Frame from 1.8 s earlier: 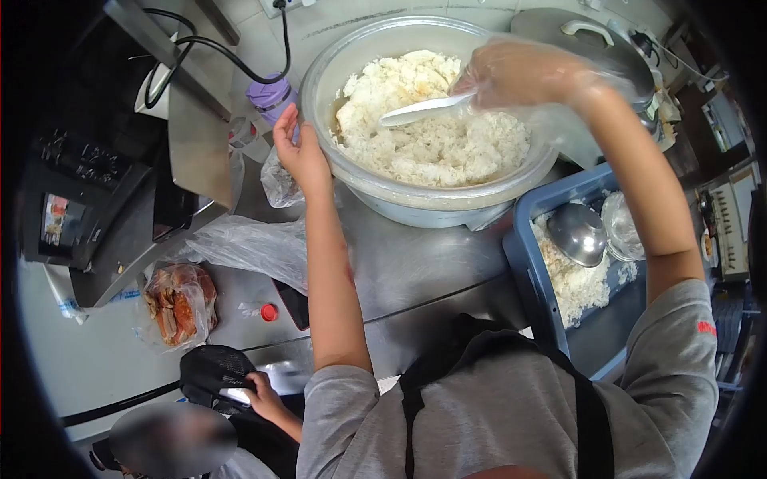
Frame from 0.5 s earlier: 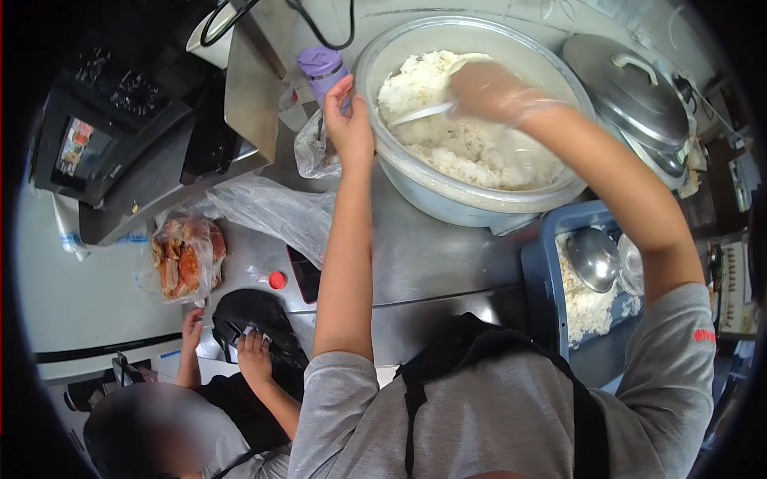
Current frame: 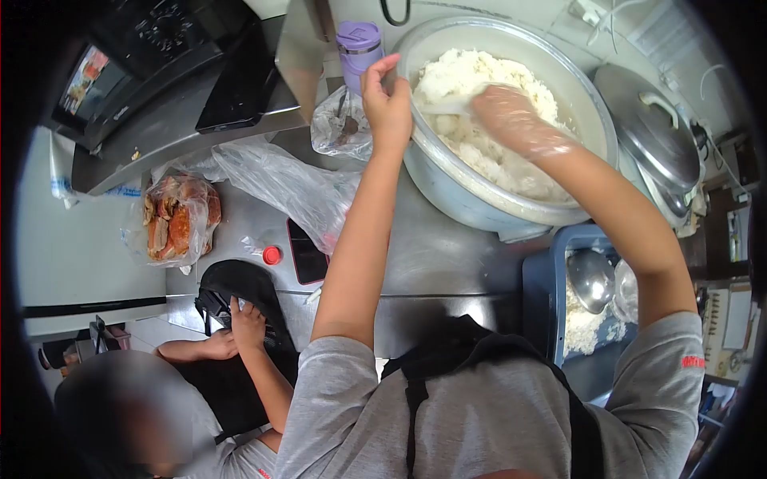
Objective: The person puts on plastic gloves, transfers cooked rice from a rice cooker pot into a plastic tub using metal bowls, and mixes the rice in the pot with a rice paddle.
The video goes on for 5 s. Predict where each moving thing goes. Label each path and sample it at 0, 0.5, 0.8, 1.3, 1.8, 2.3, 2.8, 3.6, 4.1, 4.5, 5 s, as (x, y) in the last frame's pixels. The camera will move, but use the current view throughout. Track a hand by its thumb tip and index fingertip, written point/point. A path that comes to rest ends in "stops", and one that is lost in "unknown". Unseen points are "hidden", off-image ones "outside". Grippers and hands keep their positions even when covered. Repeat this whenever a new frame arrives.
white plastic rice paddle: (467, 108) (458, 90) (473, 66) (468, 88) (435, 73) (469, 48) (479, 61) (508, 99) (519, 147) (479, 134) (523, 72)
left hand: (403, 78)/(398, 58) (400, 80)/(399, 62) (402, 82)/(399, 64) (400, 87)/(397, 74) (396, 82)/(397, 70) (401, 83)/(402, 70) (401, 84)/(407, 73) (398, 76)/(405, 66) stops
right hand: (480, 116)/(483, 111) (465, 90)/(472, 94) (493, 67)/(497, 68) (492, 85)/(476, 80) (436, 96)/(442, 96) (467, 23)/(473, 36) (482, 35)/(482, 47) (491, 45)/(511, 58) (545, 163)/(527, 142) (505, 156)/(504, 148) (525, 78)/(526, 84)

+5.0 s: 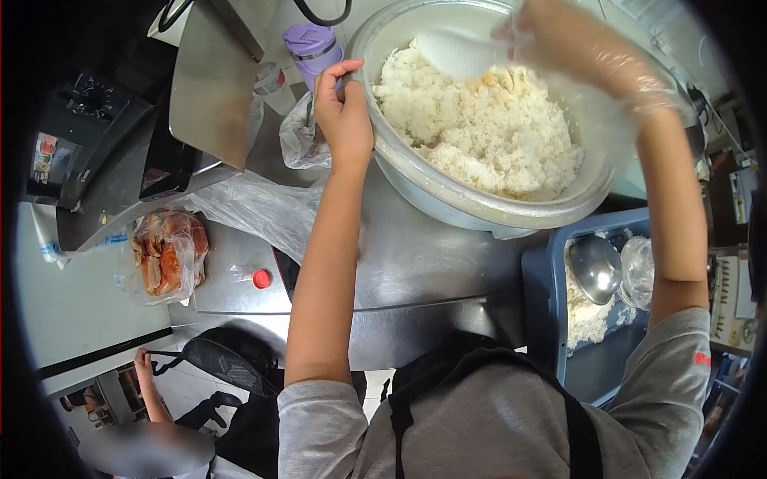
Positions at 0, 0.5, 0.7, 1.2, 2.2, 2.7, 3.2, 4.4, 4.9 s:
white plastic rice paddle: (494, 53) (497, 106) (550, 165) (494, 127) (510, 152) (484, 133) (465, 89) (422, 131) (469, 100)
right hand: (496, 60)/(500, 66) (533, 107)/(511, 87) (622, 162)/(596, 146) (521, 133)/(509, 117) (488, 168)/(486, 163) (459, 139)/(470, 130) (448, 78)/(446, 73) (418, 131)/(419, 120) (454, 114)/(455, 101)

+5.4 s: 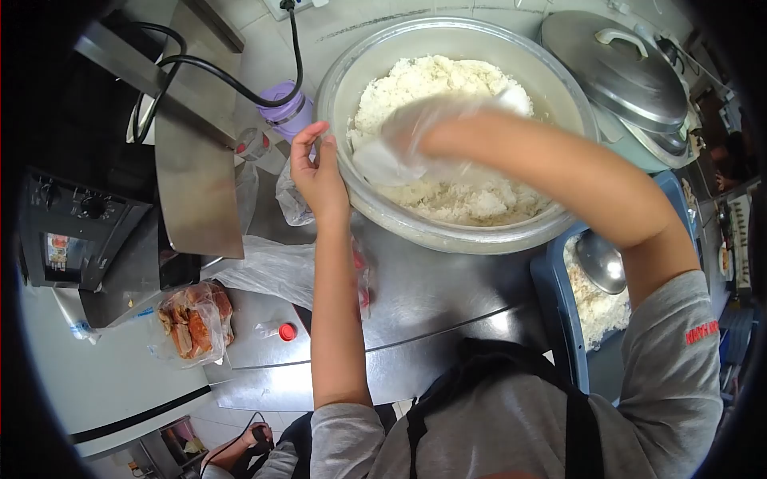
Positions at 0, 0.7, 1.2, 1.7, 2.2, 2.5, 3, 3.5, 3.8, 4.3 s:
white plastic rice paddle: (425, 141) (431, 153) (420, 141) (542, 116) (547, 140) (530, 96) (530, 91) (564, 156) (485, 109) (510, 182)
left hand: (331, 138)/(322, 125) (326, 141)/(314, 128) (332, 138)/(319, 123) (365, 142)/(361, 119) (532, 178)/(517, 114) (546, 39)/(519, 20) (553, 28)/(527, 61) (593, 159)/(570, 164) (523, 112)/(494, 129) (467, 156)/(467, 114)
right hand: (405, 166)/(407, 159) (416, 176)/(417, 161) (409, 151)/(408, 148) (526, 106)/(511, 96) (569, 140)/(576, 125) (541, 150)/(545, 113) (582, 116)/(575, 111) (571, 115)/(569, 109) (572, 124)/(571, 119) (518, 220)/(510, 173)

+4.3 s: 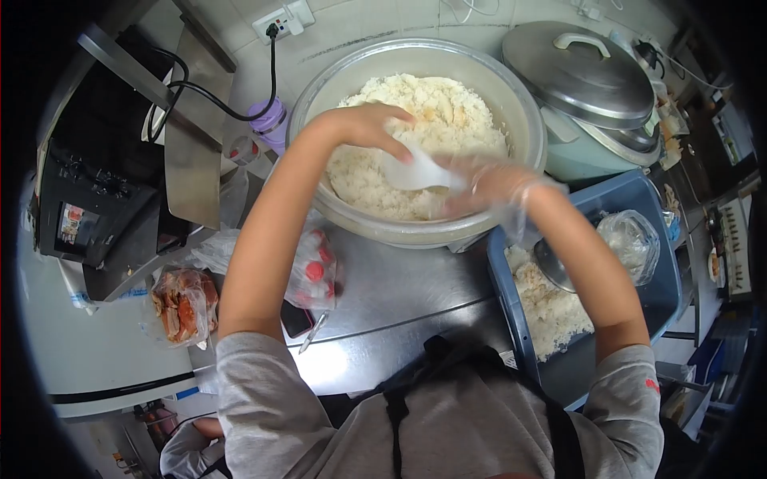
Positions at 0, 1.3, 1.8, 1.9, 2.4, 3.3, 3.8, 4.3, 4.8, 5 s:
white plastic rice paddle: (441, 177) (478, 76) (465, 109) (452, 120) (446, 74) (415, 69) (393, 112) (374, 99) (405, 65) (411, 78)
left hand: (401, 156)/(408, 122) (319, 150)/(309, 123) (302, 138)/(297, 101) (302, 141)/(294, 109) (284, 137)/(273, 121) stops
right hand: (441, 208)/(442, 170) (453, 85)/(452, 81) (454, 120)/(454, 109) (443, 133)/(441, 120) (433, 99)/(423, 88) (394, 88)/(394, 74) (389, 123)/(384, 114) (366, 108)/(366, 97) (396, 77)/(394, 68) (404, 84)/(405, 74)

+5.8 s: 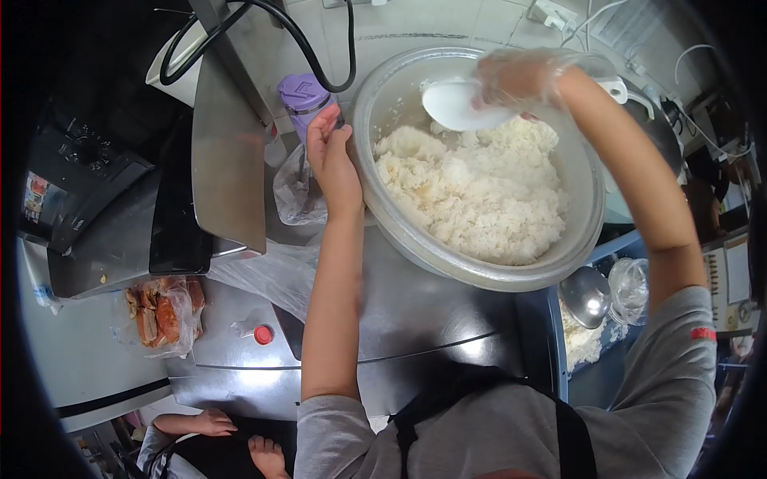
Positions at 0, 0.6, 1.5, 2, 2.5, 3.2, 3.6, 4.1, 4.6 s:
white plastic rice paddle: (515, 99) (422, 140) (456, 90) (454, 124) (460, 106) (488, 94) (490, 110) (525, 90) (468, 106)
right hand: (480, 121)/(482, 111) (404, 132)/(407, 127) (444, 98)/(442, 86) (458, 131)/(442, 119) (456, 103)/(453, 97) (482, 98)/(480, 92) (478, 120)/(481, 117) (515, 100)/(501, 81) (459, 111)/(457, 105)

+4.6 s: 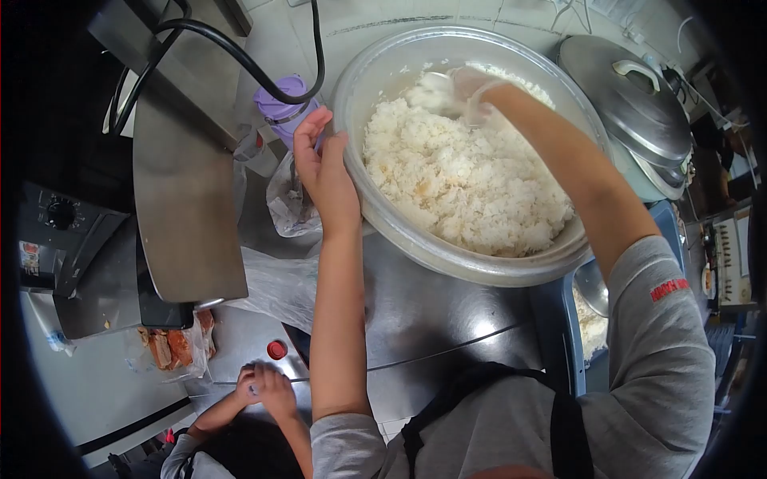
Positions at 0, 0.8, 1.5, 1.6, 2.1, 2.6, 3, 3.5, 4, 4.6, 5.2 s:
white plastic rice paddle: (461, 89) (510, 72) (495, 109) (527, 88) (526, 110) (543, 71) (527, 78) (500, 118) (529, 125) (505, 86) (543, 75)
left hand: (340, 135)/(324, 112) (331, 135)/(317, 113) (312, 143)/(298, 122) (309, 145)/(294, 123) (333, 135)/(317, 110) (307, 141)/(292, 119) (314, 145)/(298, 119) (332, 137)/(320, 113) (327, 140)/(313, 116) stops
right hand: (453, 95)/(450, 89) (506, 90)/(496, 76) (488, 125)/(471, 107) (517, 99)/(496, 83) (512, 117)/(511, 109) (498, 69)/(510, 68) (503, 83)/(497, 77) (494, 128)/(492, 121) (499, 129)/(493, 123) (488, 98)/(485, 94) (538, 87)/(530, 80)

